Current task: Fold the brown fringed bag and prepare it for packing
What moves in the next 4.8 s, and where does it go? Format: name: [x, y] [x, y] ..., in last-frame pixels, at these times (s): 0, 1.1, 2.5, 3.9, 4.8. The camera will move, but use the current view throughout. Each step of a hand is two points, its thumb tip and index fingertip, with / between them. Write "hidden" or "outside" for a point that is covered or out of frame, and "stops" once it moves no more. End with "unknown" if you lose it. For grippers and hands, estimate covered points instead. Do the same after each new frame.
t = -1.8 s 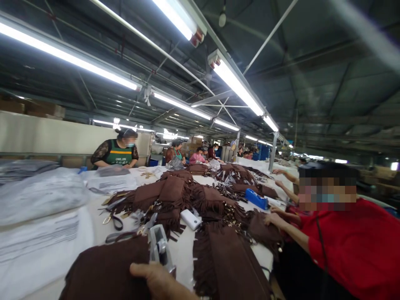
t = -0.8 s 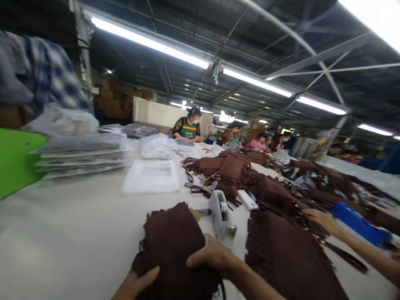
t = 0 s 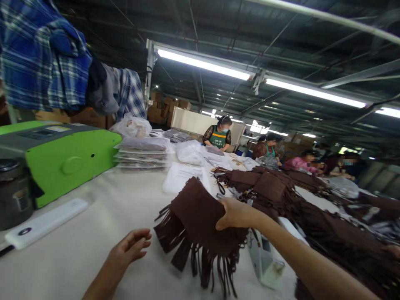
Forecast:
brown fringed bag: [200, 221] [179, 267] [190, 260] [182, 268] [180, 265]
left hand: [147, 234]/[148, 234] [150, 284]/[160, 256] [56, 273]/[44, 284] [81, 243]/[76, 249] outside
right hand: [220, 225]/[217, 217] outside/[199, 262] [140, 273]/[135, 262] outside/[52, 296] outside

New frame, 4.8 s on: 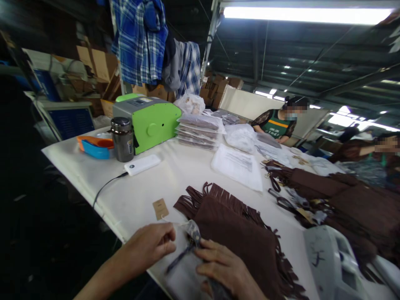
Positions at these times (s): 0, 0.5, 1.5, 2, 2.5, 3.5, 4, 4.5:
brown fringed bag: [238, 238] [240, 240] [235, 241] [235, 243] [236, 244] [233, 228] [235, 224] [237, 224]
left hand: [173, 244]/[174, 244] [208, 287]/[217, 276] [181, 236]/[187, 230] [183, 225]/[184, 228] [184, 236]/[187, 236] [197, 243]/[202, 239] [206, 261]/[220, 238] [219, 249]/[223, 224]
right hand: [204, 290]/[195, 273] [228, 273]/[220, 257] unknown

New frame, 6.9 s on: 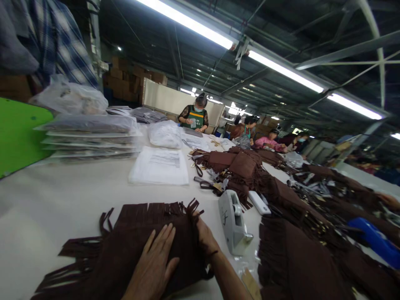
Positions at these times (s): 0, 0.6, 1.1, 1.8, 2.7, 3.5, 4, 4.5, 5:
brown fringed bag: [147, 250] [141, 264] [141, 266] [149, 272] [145, 255] [136, 263] [168, 267] [163, 272] [160, 264]
left hand: [170, 252]/[176, 230] [149, 230]/[152, 214] outside/[54, 289] outside outside/[57, 299] [77, 251]/[117, 240] outside/[162, 251] [75, 299]/[89, 274] outside/[102, 268]

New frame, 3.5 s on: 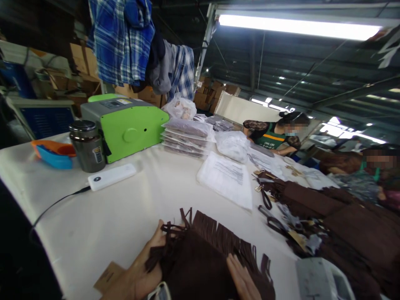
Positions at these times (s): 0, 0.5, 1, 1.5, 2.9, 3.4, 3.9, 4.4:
brown fringed bag: [203, 267] [228, 299] outside [220, 287] [216, 289] [216, 286] [220, 289] [218, 283]
left hand: [170, 220]/[190, 229] outside/[227, 276] [160, 254]/[167, 241] [162, 260]/[176, 244] [170, 239]/[184, 229] [172, 241]/[186, 228] [172, 242]/[185, 229] [175, 237]/[185, 226]

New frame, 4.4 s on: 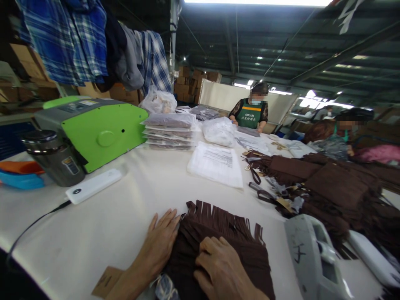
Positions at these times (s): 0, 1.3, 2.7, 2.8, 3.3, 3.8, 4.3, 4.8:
brown fringed bag: [216, 258] [215, 257] [216, 239] [215, 238] [221, 253] [219, 266] stops
left hand: [171, 229]/[180, 217] [198, 235]/[209, 227] [215, 200]/[211, 205] [219, 209]/[217, 206] [210, 252]/[218, 253] [197, 263]/[209, 254] [193, 252]/[204, 240] [193, 262]/[205, 250]
right hand: [197, 272]/[199, 271] [220, 244]/[213, 245] [225, 223]/[231, 206] [219, 226]/[222, 207] [229, 257]/[226, 256] [233, 293]/[228, 289] [222, 240]/[214, 236] [208, 290]/[203, 292]

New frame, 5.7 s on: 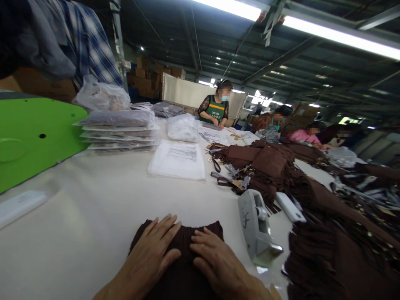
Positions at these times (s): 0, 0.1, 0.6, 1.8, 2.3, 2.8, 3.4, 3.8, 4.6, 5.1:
brown fringed bag: [182, 262] [176, 262] [179, 269] [178, 270] [183, 270] [173, 273] [172, 274] [179, 279] [178, 275] [178, 272]
left hand: [176, 252]/[183, 226] [186, 261]/[194, 231] [190, 269]/[203, 240] [181, 244]/[193, 241] [167, 242]/[175, 238] [150, 234]/[158, 230] [148, 282]/[156, 240] [146, 286]/[156, 245] outside outside
right hand: [195, 262]/[188, 251] [195, 299]/[187, 273] [218, 230]/[208, 227] [205, 272]/[203, 280] [196, 237]/[198, 240] [201, 298]/[195, 288] outside/[185, 258] [210, 259]/[207, 227] unknown

